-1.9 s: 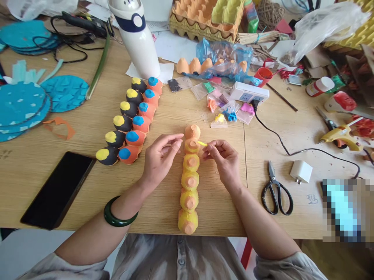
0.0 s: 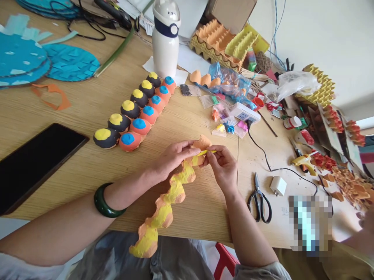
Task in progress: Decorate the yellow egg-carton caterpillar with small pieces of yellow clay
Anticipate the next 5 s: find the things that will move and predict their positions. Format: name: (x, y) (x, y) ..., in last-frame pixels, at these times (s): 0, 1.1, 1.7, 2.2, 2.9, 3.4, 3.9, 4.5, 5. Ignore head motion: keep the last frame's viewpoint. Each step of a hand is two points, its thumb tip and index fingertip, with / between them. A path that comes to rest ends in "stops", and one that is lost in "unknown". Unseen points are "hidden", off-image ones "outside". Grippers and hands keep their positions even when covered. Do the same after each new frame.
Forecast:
yellow egg-carton caterpillar: (171, 196) (173, 199) (169, 200) (167, 197) (165, 195) (163, 197) (165, 196) (168, 193) (171, 192)
small piece of yellow clay: (204, 152) (208, 154) (209, 159) (208, 159) (201, 160) (198, 161) (198, 159) (195, 158) (194, 160)
left hand: (202, 147)/(208, 146) (204, 152)/(206, 152) (204, 153)/(206, 150) (204, 153)/(207, 153) (197, 152)/(205, 151) (197, 154)/(198, 158) (196, 140)/(193, 158) (194, 139)/(192, 152) (193, 133)/(192, 150)
right hand: (207, 151)/(208, 150) (204, 155)/(203, 152) (203, 160)/(198, 156) (201, 160)/(198, 157) (198, 163)/(196, 157) (195, 165)/(192, 159) (195, 164)/(193, 156) (196, 165)/(191, 155) (192, 166)/(189, 153)

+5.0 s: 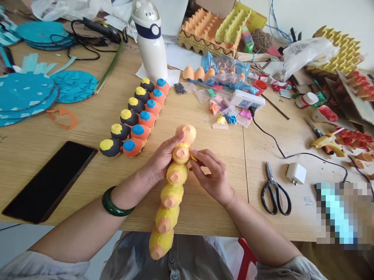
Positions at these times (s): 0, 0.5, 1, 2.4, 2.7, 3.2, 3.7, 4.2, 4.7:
yellow egg-carton caterpillar: (172, 191) (175, 189) (176, 186) (203, 191) (202, 194) (198, 199) (195, 201) (191, 203) (191, 202)
small piece of yellow clay: (192, 157) (189, 157) (197, 153) hidden hidden (213, 164) (209, 164) (204, 164) (203, 163)
left hand: (187, 130)/(191, 148) (181, 126)/(186, 145) (180, 124)/(183, 141) (201, 151)/(208, 141) (202, 153)/(209, 146) (201, 158)/(207, 147) (198, 160)/(207, 142) (197, 164)/(206, 149) (199, 165)/(204, 148)
right hand: (193, 163)/(186, 150) (191, 164)/(184, 151) (194, 158)/(193, 150) (212, 140)/(205, 140) (212, 144)/(214, 133) (219, 150)/(219, 133) (216, 153)/(216, 133) (210, 153)/(210, 134) (210, 150)/(207, 134)

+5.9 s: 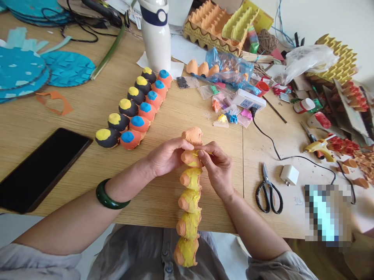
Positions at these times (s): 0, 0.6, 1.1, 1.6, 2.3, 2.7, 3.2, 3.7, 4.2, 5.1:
yellow egg-carton caterpillar: (189, 197) (186, 191) (181, 187) (188, 179) (192, 180) (190, 182) (187, 184) (184, 186) (191, 184) (188, 184)
left hand: (195, 148)/(203, 137) (196, 135)/(194, 135) (193, 132)/(188, 132) (188, 126)/(187, 127) (201, 144)/(203, 124) (200, 146)/(203, 121) (201, 153)/(203, 124) (200, 157)/(200, 135) (202, 157)/(203, 136) (202, 155)/(201, 138)
right hand: (198, 151)/(194, 151) (197, 157)/(189, 142) (195, 163)/(185, 140) (207, 150)/(198, 142) (200, 148)/(195, 150) (202, 151)/(195, 152) (201, 154)/(195, 152) (197, 155)/(190, 154) (203, 145)/(202, 158) (202, 148)/(199, 162)

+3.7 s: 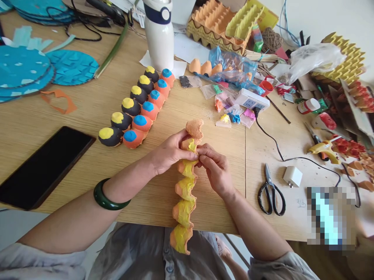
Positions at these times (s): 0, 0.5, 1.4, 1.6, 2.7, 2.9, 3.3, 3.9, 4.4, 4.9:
yellow egg-carton caterpillar: (186, 187) (194, 184) (191, 184) (189, 185) (191, 181) (189, 181) (185, 181) (186, 182) stops
left hand: (203, 157)/(203, 135) (205, 158)/(206, 136) (204, 155)/(203, 138) (205, 156)/(203, 139) (207, 151)/(202, 126) (205, 148)/(197, 124) (203, 142)/(195, 123) (195, 133)/(192, 126) (194, 134)/(195, 126) (195, 134)/(196, 127)
right hand: (200, 156)/(193, 154) (206, 145)/(205, 158) (205, 148)/(202, 163) (203, 149)/(200, 163) (204, 153)/(198, 152) (202, 153)/(197, 153) (199, 155)/(192, 154) (197, 154)/(192, 155) (207, 149)/(197, 151) (205, 156)/(198, 142)

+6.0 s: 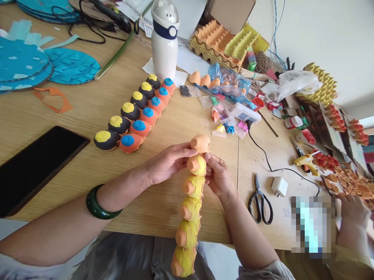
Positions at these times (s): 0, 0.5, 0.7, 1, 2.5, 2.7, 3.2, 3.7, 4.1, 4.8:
yellow egg-carton caterpillar: (192, 205) (190, 207) (195, 204) (197, 202) (192, 196) stops
left hand: (201, 150)/(208, 152) (202, 157)/(211, 149) (201, 158)/(210, 148) (200, 157)/(210, 150) (204, 160)/(206, 157) (203, 158)/(202, 160) (205, 157)/(200, 157) (203, 159)/(200, 160) (201, 156)/(195, 161) (202, 157)/(203, 149)
right hand: (205, 153)/(208, 168) (205, 155)/(210, 170) (209, 155)/(210, 167) (210, 153)/(210, 165) (207, 157)/(206, 139) (210, 155)/(203, 142) (205, 159)/(204, 156) stops

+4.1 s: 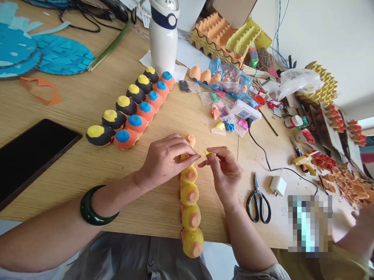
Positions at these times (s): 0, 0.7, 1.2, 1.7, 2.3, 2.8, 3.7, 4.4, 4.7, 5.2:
small piece of yellow clay: (207, 152) (204, 150) (200, 156) (199, 157) (198, 157) (198, 157) (209, 151) (207, 160) (210, 162) (207, 146)
left hand: (200, 153)/(194, 159) (201, 155)/(202, 147) (201, 158)/(204, 153) (202, 159)/(203, 154) (201, 158)/(201, 156) (201, 158)/(201, 155) (195, 141)/(191, 145) (200, 152)/(194, 157) (202, 151)/(194, 160) (187, 141)/(185, 134)
right hand: (205, 157)/(202, 153) (208, 151)/(203, 153) (204, 153)/(200, 161) (204, 153)/(199, 160) (203, 152)/(200, 162) (202, 154)/(199, 161) (209, 151)/(207, 147) (197, 158)/(194, 151) (198, 157)/(196, 155) (207, 146)/(206, 147)

